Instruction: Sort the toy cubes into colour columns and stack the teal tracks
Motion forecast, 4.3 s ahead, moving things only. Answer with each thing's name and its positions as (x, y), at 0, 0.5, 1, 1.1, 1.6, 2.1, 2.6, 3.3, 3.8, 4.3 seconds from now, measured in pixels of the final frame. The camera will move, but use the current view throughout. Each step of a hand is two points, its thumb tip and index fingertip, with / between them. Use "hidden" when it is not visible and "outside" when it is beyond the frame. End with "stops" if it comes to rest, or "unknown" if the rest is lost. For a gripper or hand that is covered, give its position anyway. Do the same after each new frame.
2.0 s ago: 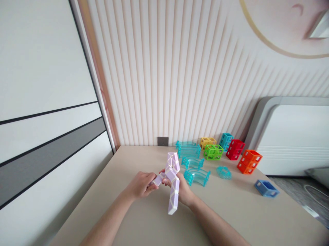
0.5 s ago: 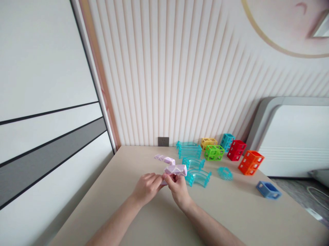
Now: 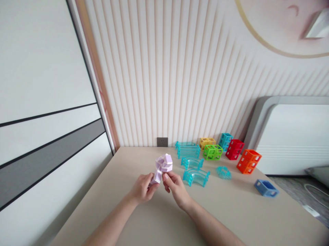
lilac and white snake twist puzzle: (163, 166) (166, 170) (169, 170) (169, 171) (168, 172) (153, 168) (151, 167) (145, 173) (156, 171) (163, 172)
left hand: (158, 183)/(155, 185) (161, 187)/(162, 192) (162, 182)/(159, 186) (161, 179)/(159, 181) (156, 173)/(159, 168) (151, 172)/(151, 169) (145, 168)/(146, 166) (135, 164)/(137, 158) (143, 165)/(141, 153) (149, 169)/(152, 160)
right hand: (164, 175)/(162, 182) (165, 180)/(156, 173) (163, 177)/(159, 176) (162, 177)/(160, 175) (160, 178)/(164, 172) (159, 184)/(158, 171) (161, 179)/(163, 184) (160, 183)/(161, 179) (161, 183)/(160, 171) (167, 177)/(160, 170)

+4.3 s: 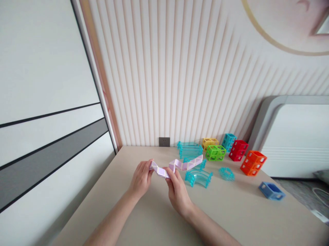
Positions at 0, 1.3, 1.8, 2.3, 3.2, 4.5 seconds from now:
lilac and white snake twist puzzle: (164, 172) (172, 177) (169, 161) (170, 172) (170, 198) (174, 175)
left hand: (151, 168)/(153, 160) (150, 172)/(149, 183) (145, 170)/(147, 169) (161, 189)/(160, 179) (159, 188)/(165, 186) (161, 180)/(160, 178)
right hand: (168, 177)/(162, 170) (167, 176)/(167, 170) (166, 179)/(162, 168) (169, 175)/(167, 170) (167, 187)/(162, 179) (173, 180)/(169, 174)

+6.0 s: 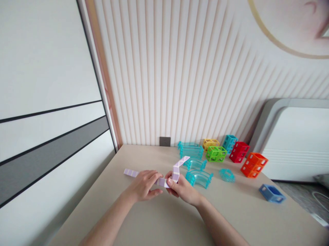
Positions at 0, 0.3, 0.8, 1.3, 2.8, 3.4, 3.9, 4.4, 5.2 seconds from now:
lilac and white snake twist puzzle: (161, 182) (162, 183) (160, 183) (160, 183) (155, 173) (159, 176) (158, 171) (156, 172) (154, 177)
left hand: (163, 190)/(161, 179) (164, 187)/(161, 182) (164, 190)/(161, 183) (162, 191)/(159, 184) (159, 177)/(158, 170) (160, 178)/(163, 173) (156, 171)/(161, 166) (156, 173)/(160, 167) (155, 180)/(161, 174)
right hand: (168, 179)/(167, 184) (168, 176)/(170, 189) (166, 180)/(169, 189) (165, 185)/(166, 184) (164, 178)/(160, 183) (170, 174)/(170, 189) (169, 172)/(164, 176) (164, 175)/(162, 171) (167, 180)/(164, 177)

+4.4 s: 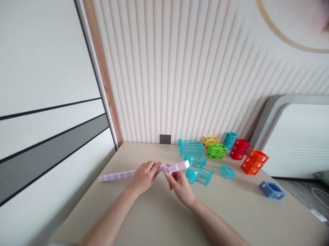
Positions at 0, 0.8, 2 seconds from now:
lilac and white snake twist puzzle: (157, 169) (154, 174) (148, 175)
left hand: (156, 170)/(161, 164) (156, 177)/(162, 171) (165, 175)/(165, 172)
right hand: (165, 172)/(163, 168) (168, 177)/(164, 175) (175, 163)/(176, 166)

